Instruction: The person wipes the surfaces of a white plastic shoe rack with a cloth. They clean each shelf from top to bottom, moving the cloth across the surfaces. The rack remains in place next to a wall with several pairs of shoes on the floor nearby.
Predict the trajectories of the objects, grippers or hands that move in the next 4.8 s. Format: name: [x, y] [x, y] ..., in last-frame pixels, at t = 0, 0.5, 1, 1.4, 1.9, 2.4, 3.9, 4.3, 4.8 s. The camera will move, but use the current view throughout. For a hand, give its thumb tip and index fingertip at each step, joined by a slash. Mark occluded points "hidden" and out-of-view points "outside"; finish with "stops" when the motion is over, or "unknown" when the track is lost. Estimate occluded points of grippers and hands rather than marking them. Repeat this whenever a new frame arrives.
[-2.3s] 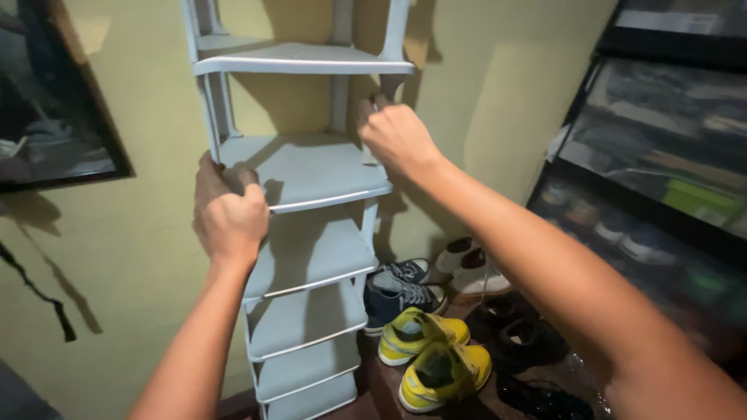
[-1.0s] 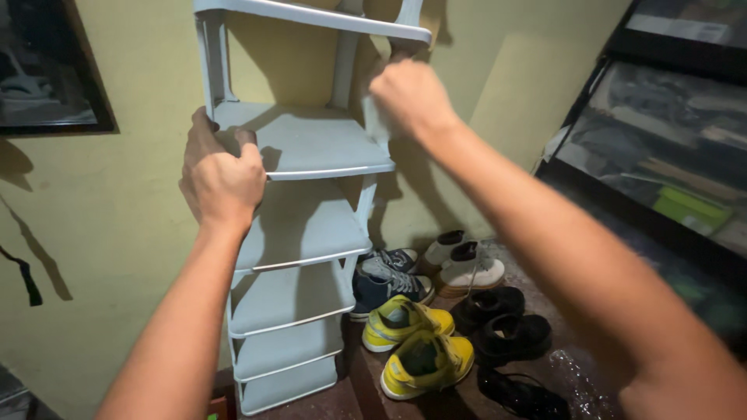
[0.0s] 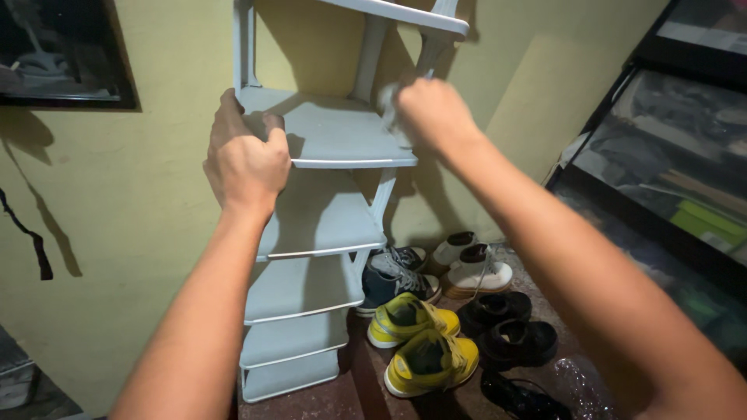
small white cloth: [391, 111] [394, 94] [383, 128] [391, 95] [394, 104] [383, 131] [383, 191] [376, 196] [376, 206]
right hand: [412, 117]/[411, 112] [427, 81]/[429, 81] [406, 133]/[407, 135] [425, 88]/[425, 87] [425, 80]/[425, 84] [399, 141]/[394, 138] [388, 216]/[390, 219] [392, 209]/[396, 214] [388, 233]/[387, 234]

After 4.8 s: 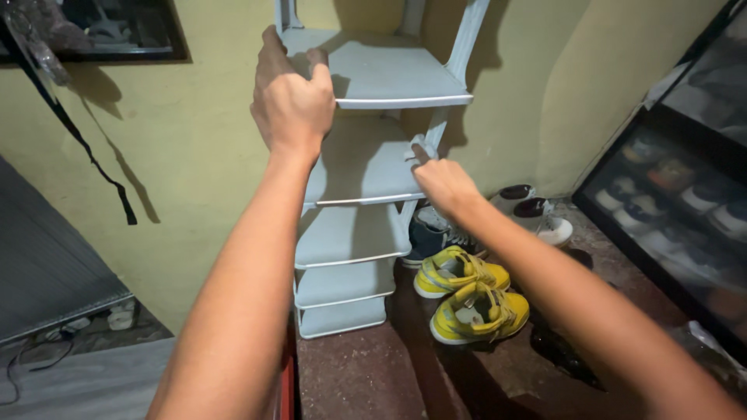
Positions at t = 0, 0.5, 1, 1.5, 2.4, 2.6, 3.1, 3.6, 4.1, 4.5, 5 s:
small white cloth: [420, 149] [429, 135] [414, 142] [414, 150] [416, 135] [416, 138] [434, 228] [416, 231] [391, 221] [389, 216] [402, 216]
left hand: [313, 49]/[268, 25] [312, 49]/[271, 25] [310, 52]/[272, 30] [311, 51]/[277, 30] [311, 51]/[269, 29] [312, 50]/[272, 29] [289, 32]/[239, 18] [430, 241]/[410, 213] [396, 226]/[384, 214] [383, 228]/[381, 210] [402, 215]/[392, 211]
right hand: [432, 177]/[431, 178] [446, 148]/[448, 149] [435, 166]/[428, 161] [429, 179]/[422, 177] [443, 160]/[439, 161] [444, 152]/[437, 143] [450, 237]/[442, 212] [429, 228]/[422, 222] [409, 257]/[401, 272] [391, 254]/[383, 260] [398, 252]/[389, 260]

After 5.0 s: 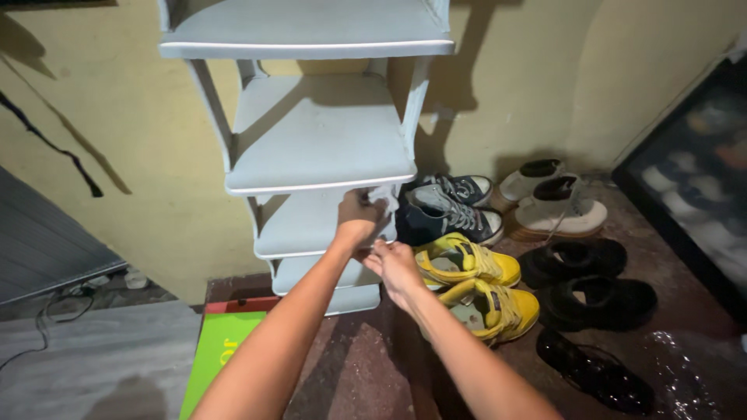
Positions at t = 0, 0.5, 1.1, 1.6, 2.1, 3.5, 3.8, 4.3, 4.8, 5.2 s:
small white cloth: [384, 201] [385, 209] [378, 209] [379, 214] [388, 216] [385, 203] [390, 202] [394, 215] [355, 265] [347, 268]
left hand: [383, 201]/[375, 194] [383, 200]/[375, 197] [378, 188]/[371, 181] [376, 182]/[369, 191] [379, 168]/[377, 161] [383, 172]/[379, 174] [380, 173]/[369, 167] [386, 204]/[381, 188] [338, 273]/[324, 263] [340, 264]/[333, 257]
right hand: [378, 241]/[369, 248] [375, 242]/[366, 245] [368, 233]/[361, 234] [370, 246]/[363, 247] [370, 238]/[359, 240] [369, 241]/[357, 226] [370, 240]/[358, 235] [369, 239]/[362, 232] [378, 241]/[400, 235] [375, 240]/[404, 215]

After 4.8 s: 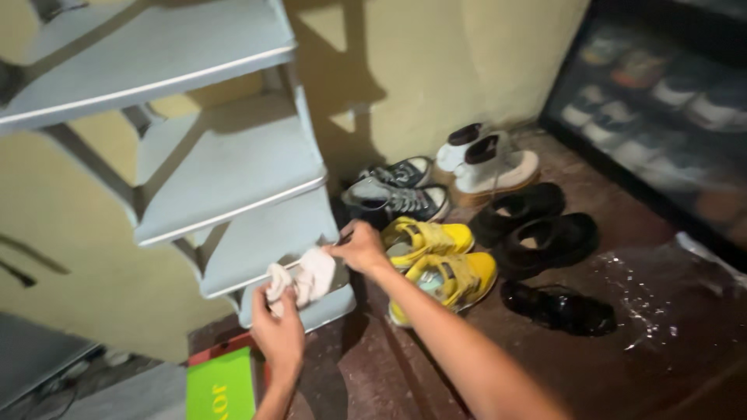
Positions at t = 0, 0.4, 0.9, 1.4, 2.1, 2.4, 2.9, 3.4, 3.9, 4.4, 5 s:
small white cloth: [303, 278] [308, 282] [335, 266] [333, 271] [330, 277] hidden hidden hidden hidden [330, 283] [333, 286]
left hand: [288, 290]/[274, 284] [300, 281]/[293, 275] [343, 276]/[325, 259] [325, 254]/[330, 248] [311, 252]/[319, 246] [324, 254]/[322, 251] [315, 258]/[311, 255] [308, 241]/[307, 234] [313, 259]/[312, 257] [325, 264]/[320, 266] [323, 290]/[319, 280]
right hand: [325, 250]/[346, 238] [321, 249]/[344, 219] [316, 254]/[326, 230] [314, 250]/[322, 226] [312, 247]/[324, 224] [312, 249]/[326, 227] [312, 251]/[324, 229] [311, 247]/[324, 222] [310, 246]/[323, 221] [312, 247]/[323, 224] [313, 252]/[323, 225]

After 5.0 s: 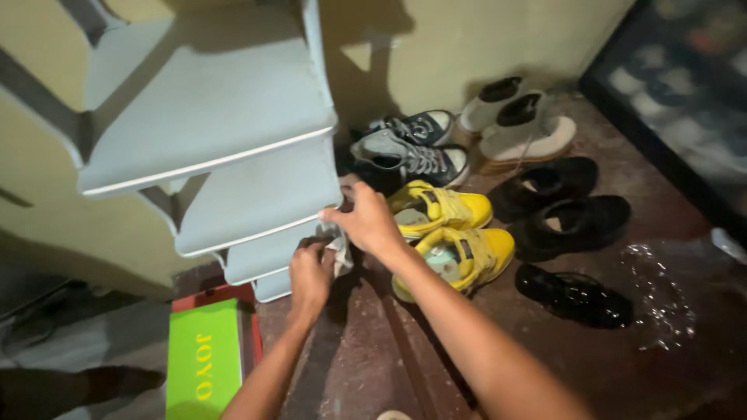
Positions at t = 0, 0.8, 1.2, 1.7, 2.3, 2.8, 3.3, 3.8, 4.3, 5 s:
small white cloth: [337, 249] [306, 259] [292, 264] [328, 303] [346, 260] [346, 262] [346, 265] [258, 312] [260, 315] [290, 261]
left hand: [325, 252]/[322, 241] [246, 259]/[253, 240] [287, 269]/[288, 258] [321, 312]/[321, 297] [359, 279]/[351, 265] [308, 284]/[299, 295] [343, 282]/[346, 275] [258, 320]/[249, 307] [251, 324]/[247, 310] [197, 254]/[220, 251]
right hand: [320, 213]/[333, 182] [322, 216]/[338, 188] [323, 216]/[339, 186] [325, 217]/[340, 190] [324, 213]/[337, 186] [322, 212]/[334, 187] [323, 218]/[334, 192] [324, 215]/[342, 188] [293, 329]/[295, 311] [290, 260]/[301, 241]

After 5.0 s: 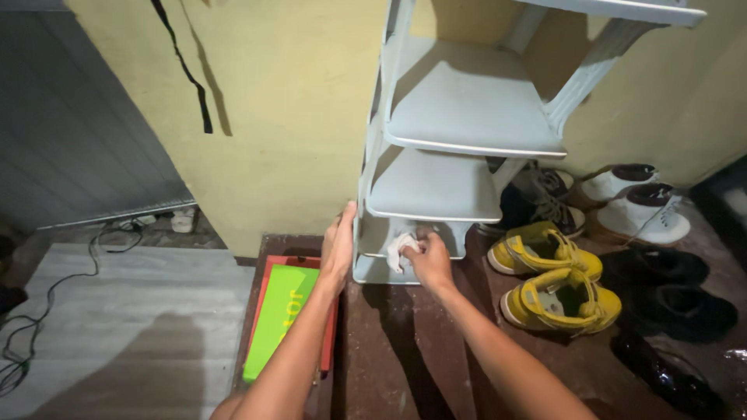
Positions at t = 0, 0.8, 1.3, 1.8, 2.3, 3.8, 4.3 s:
left hand: [347, 209]/[351, 217] [345, 224]/[348, 238] [384, 215]/[357, 198] [378, 216]/[367, 208] [378, 213]/[368, 206] [388, 216]/[370, 199] [386, 215]/[372, 198]
right hand: [404, 248]/[417, 235] [364, 245]/[377, 233] [351, 240]/[358, 228] [355, 226]/[361, 220] [360, 218]/[365, 215] [373, 219]/[370, 217] [365, 225]/[367, 224]

